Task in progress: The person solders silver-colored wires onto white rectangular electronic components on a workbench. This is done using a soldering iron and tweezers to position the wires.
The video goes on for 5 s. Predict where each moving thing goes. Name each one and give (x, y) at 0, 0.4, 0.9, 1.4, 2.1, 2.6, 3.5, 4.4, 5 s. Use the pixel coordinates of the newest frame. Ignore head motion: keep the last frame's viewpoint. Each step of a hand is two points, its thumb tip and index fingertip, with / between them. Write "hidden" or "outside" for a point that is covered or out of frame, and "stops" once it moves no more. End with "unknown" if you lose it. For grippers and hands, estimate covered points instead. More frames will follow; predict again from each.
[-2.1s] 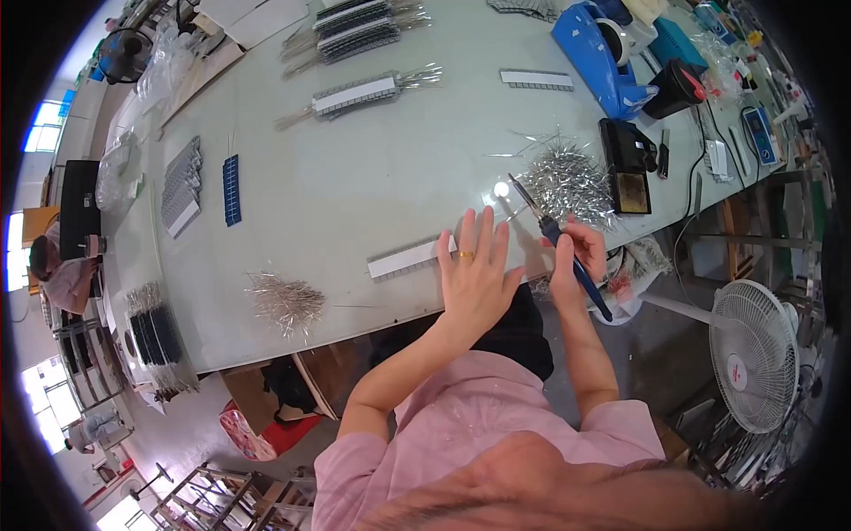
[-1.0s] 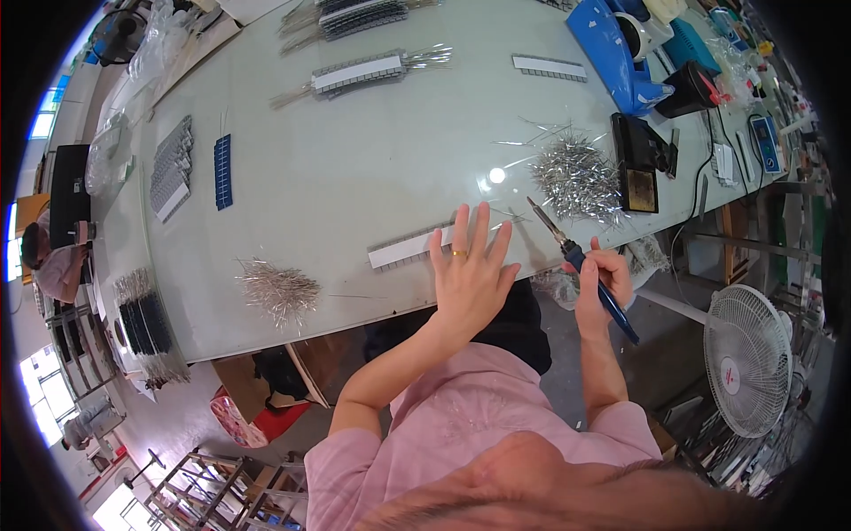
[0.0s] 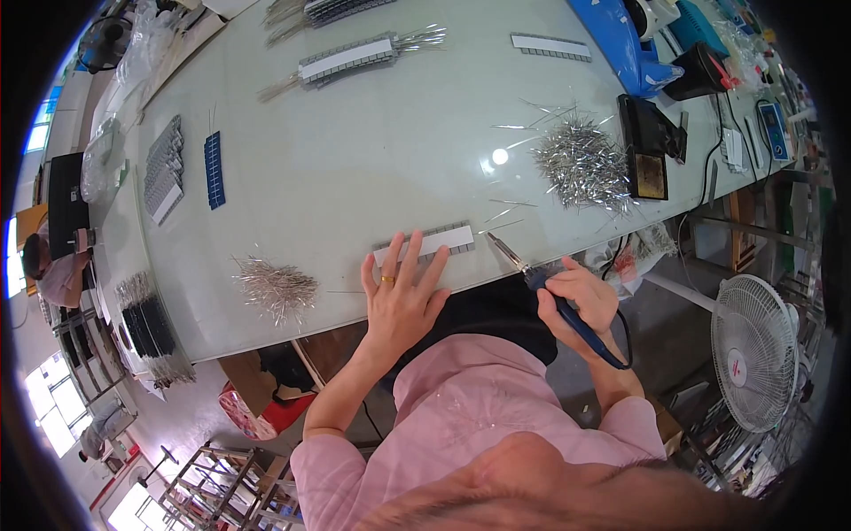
blue soldering iron: (548, 289) (540, 288) (540, 284) (530, 276) (444, 295) (424, 298) stops
left hand: (443, 288)/(444, 250) (445, 287)/(448, 250) (447, 291)/(448, 253) (388, 317)/(373, 291) (393, 292)/(372, 259) (393, 293)/(364, 261) unknown
right hand: (542, 287)/(552, 286) (534, 287)/(543, 283) (535, 285)/(544, 280) (544, 275)/(550, 268) (460, 290)/(462, 283) (441, 293)/(441, 286) (430, 298)/(430, 293) stops

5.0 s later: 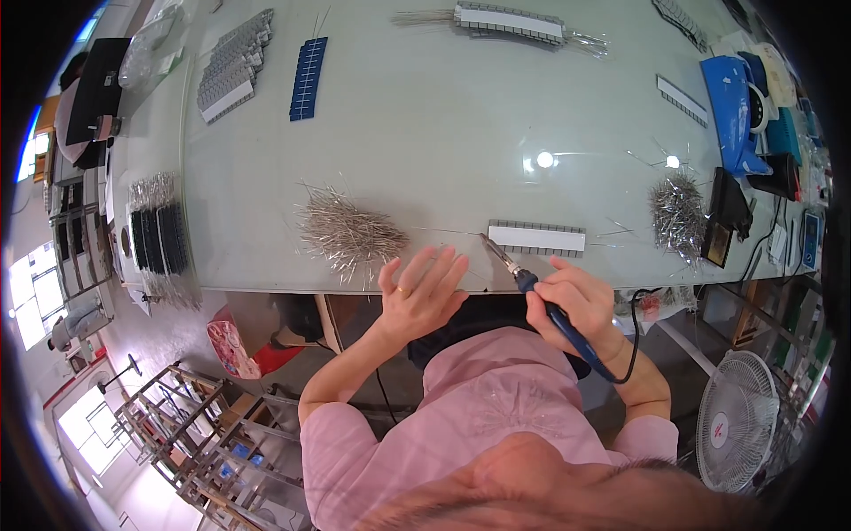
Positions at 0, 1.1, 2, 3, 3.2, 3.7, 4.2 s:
blue soldering iron: (539, 292) (653, 267) (730, 296) (749, 246) (749, 246) (749, 246) hidden
white and gray cell strip: (537, 238) (542, 237) (504, 19) (511, 23) hidden hidden hidden
stack of cell strips with wire leads: (509, 24) (509, 24) (509, 24) (512, 28) (509, 29) (535, 26) (532, 23)
left hand: (461, 286)/(462, 258) (538, 284)/(550, 242) (486, 25)/(500, 9) (482, 42)/outside (478, 43)/outside (508, 42)/outside (397, 53)/(378, 20)
right hand: (532, 292)/(540, 291) (649, 262)/(653, 262) (726, 280)/(720, 285) (572, 74)/(576, 44) (538, 55)/(523, 10) (566, 51)/(546, 9) (571, 37)/outside

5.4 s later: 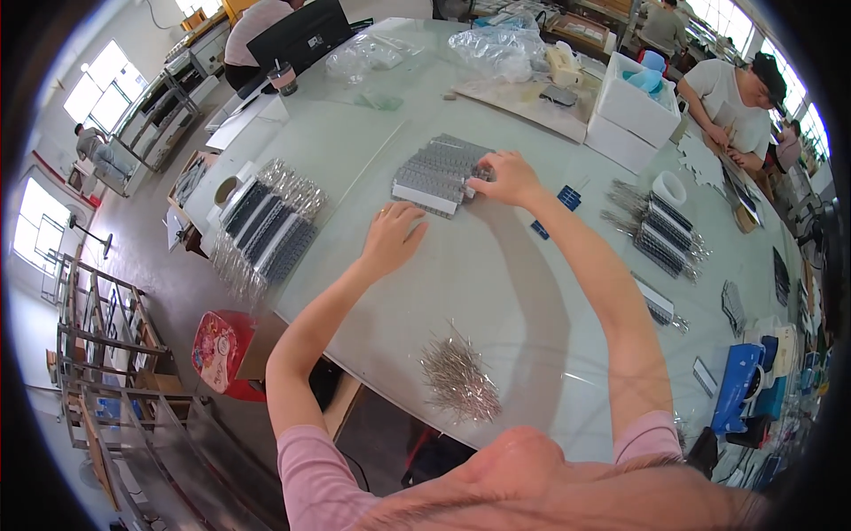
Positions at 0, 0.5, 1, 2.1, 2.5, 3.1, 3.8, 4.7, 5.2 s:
bunch of gray cell strips: (433, 179) (431, 176) (434, 178) (435, 179) (433, 185) (420, 185) (418, 197) (432, 171) (434, 175)
left hand: (422, 228)/(421, 213) (430, 228)/(428, 205) (431, 229)/(430, 206) (432, 228)/(431, 202) (429, 225)/(424, 198) (403, 209)/(412, 200) (406, 215)/(404, 197) (430, 208)/(424, 187) (432, 210)/(427, 191)
right hand: (470, 183)/(482, 164) (430, 164)/(465, 148) (436, 135)/(466, 150) (436, 141)/(464, 150) (416, 175)/(454, 169) (420, 203)/(442, 179) (409, 214)/(443, 197) (442, 192)/(446, 155) (440, 189)/(454, 158)

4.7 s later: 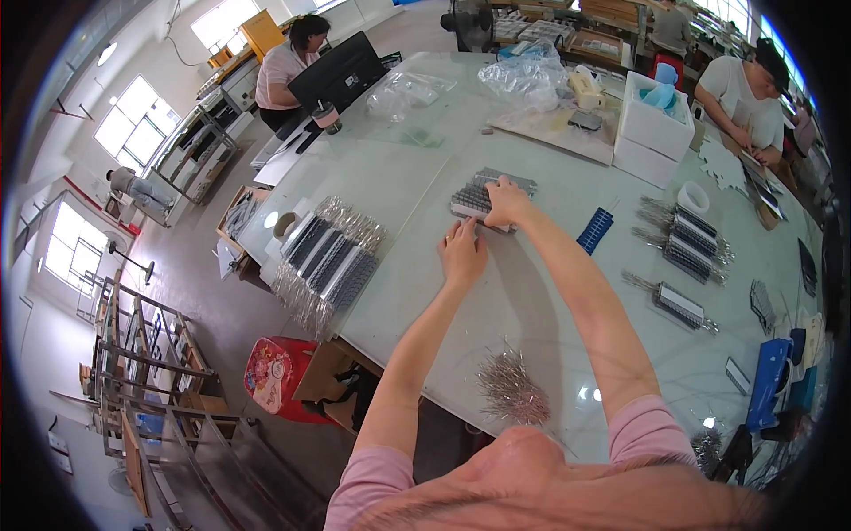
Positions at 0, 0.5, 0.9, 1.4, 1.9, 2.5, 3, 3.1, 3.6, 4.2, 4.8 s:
bunch of gray cell strips: (480, 203) (482, 207) (482, 206) (482, 204) (479, 209) (482, 227) (469, 254) (479, 255) (582, 306) (644, 349) (647, 354)
left hand: (480, 237)/(473, 218) (482, 239)/(476, 222) (481, 239)/(477, 223) (481, 238)/(477, 223) (479, 237)/(477, 223) (465, 234)/(456, 223) (450, 231)/(470, 237) (462, 231)/(480, 238) (580, 276)/(595, 293) (663, 341)/(656, 350) (661, 355)/(658, 359)
right hand: (490, 222)/(491, 187) (488, 219)/(497, 190) (489, 220)/(503, 186) (490, 222)/(504, 185) (485, 225)/(495, 196) (475, 238)/(485, 237) (456, 261)/(463, 260) (463, 263)/(471, 260) (582, 321)/(597, 323) (658, 369)/(666, 355) (656, 378)/(666, 362)

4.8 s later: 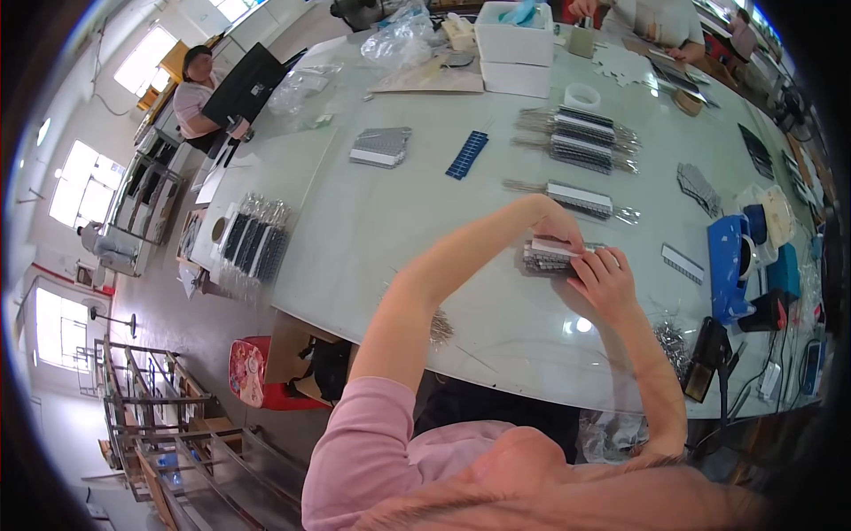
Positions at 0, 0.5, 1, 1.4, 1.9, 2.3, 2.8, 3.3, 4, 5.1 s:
bunch of gray cell strips: (558, 258) (561, 260) (563, 258) (564, 257) (564, 258) (570, 248) (576, 250) (583, 244) (575, 260) (563, 283)
left hand: (578, 256)/(578, 262) (583, 268)/(580, 268) (584, 264)/(581, 261) (584, 263)/(582, 256) (583, 260)/(582, 252) (589, 247)/(591, 236) (582, 250)/(586, 238) (581, 240)/(591, 234) (568, 264)/(585, 239) (523, 387)/(546, 357)

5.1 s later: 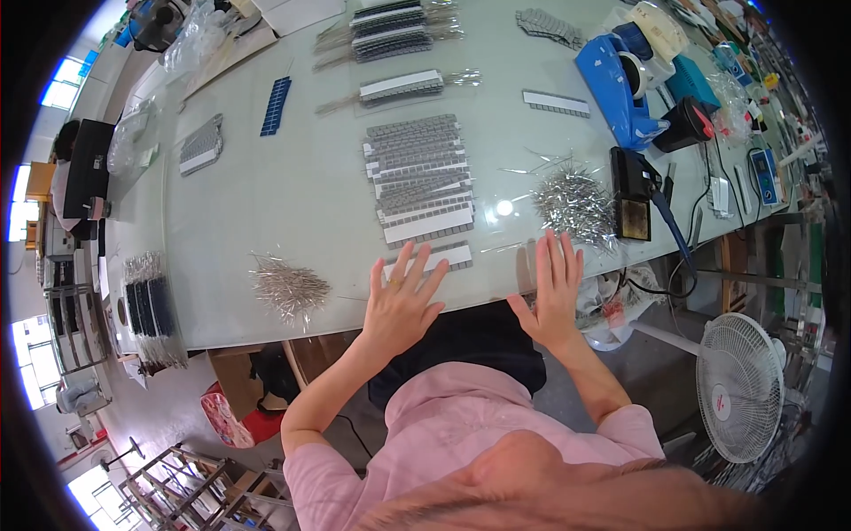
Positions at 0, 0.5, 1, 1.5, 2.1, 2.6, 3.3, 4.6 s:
blue soldering iron: (664, 208) (664, 208) (686, 254) (542, 299) (534, 289) (546, 286) (444, 304) (517, 271)
left hand: (438, 304)/(444, 263) (445, 313)/(445, 272) (459, 309)/(457, 268) (458, 313)/(457, 270) (454, 319)/(452, 274) (380, 341)/(368, 315) (399, 312)/(377, 276) (457, 317)/(437, 266)
right hand: (507, 294)/(541, 241) (605, 263)/(628, 250) (688, 253)/(694, 252) (535, 307)/(546, 299) (531, 297)/(540, 293) (560, 287)/(567, 283) (462, 311)/(467, 301) (530, 275)/(539, 269)

